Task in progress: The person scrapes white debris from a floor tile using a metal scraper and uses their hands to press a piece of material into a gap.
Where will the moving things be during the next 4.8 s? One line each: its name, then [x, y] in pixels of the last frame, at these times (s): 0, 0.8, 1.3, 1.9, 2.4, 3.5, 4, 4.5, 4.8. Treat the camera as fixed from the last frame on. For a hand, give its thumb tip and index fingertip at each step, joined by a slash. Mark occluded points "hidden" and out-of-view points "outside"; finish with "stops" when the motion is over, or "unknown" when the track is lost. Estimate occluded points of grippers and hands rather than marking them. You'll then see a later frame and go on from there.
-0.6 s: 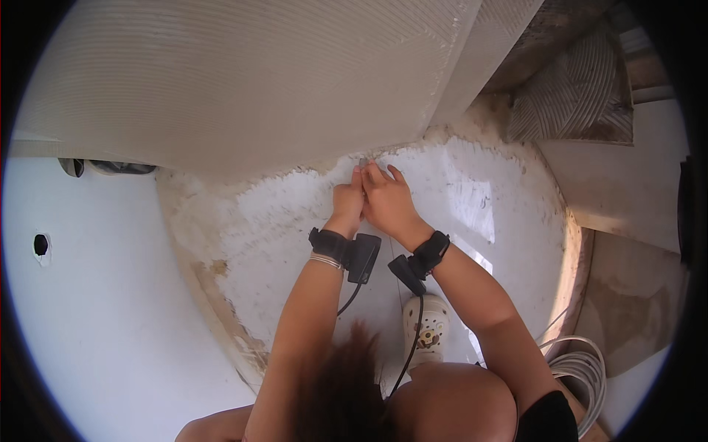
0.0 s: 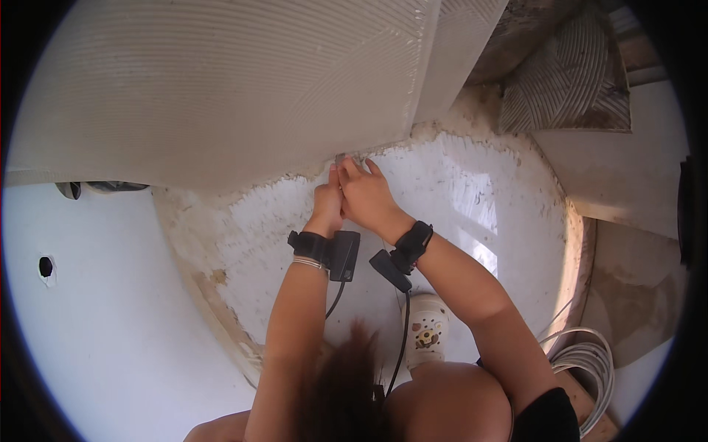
small metal scraper: [340, 165] [332, 213] [316, 198] [309, 199] [310, 229] [317, 198] [316, 188] [328, 183] [333, 191]
left hand: [331, 163]/[350, 182] [323, 219]/[344, 241] [305, 203]/[318, 228] [300, 202]/[317, 221] [304, 232]/[309, 228] [308, 202]/[320, 205] [311, 194]/[324, 192] [324, 192]/[338, 186] [334, 193]/[355, 196]
right hand: [346, 199]/[343, 170] [336, 251]/[332, 220] [313, 233]/[310, 207] [305, 237]/[307, 202] [303, 257]/[293, 235] [311, 240]/[305, 208] [317, 226]/[306, 201] [338, 216]/[317, 203] [348, 220]/[324, 210]

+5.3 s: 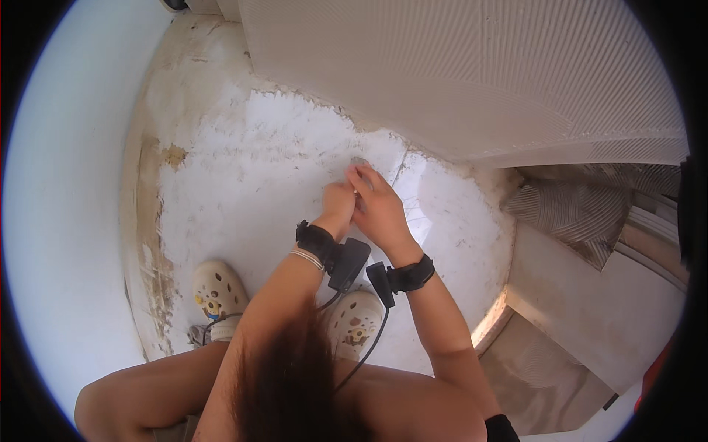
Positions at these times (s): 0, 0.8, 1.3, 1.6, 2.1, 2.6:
left hand: [352, 166]/[363, 187] [343, 172]/[354, 186] [350, 168]/[362, 181] [352, 166]/[361, 182] [344, 160]/[351, 173] [338, 162]/[350, 183]

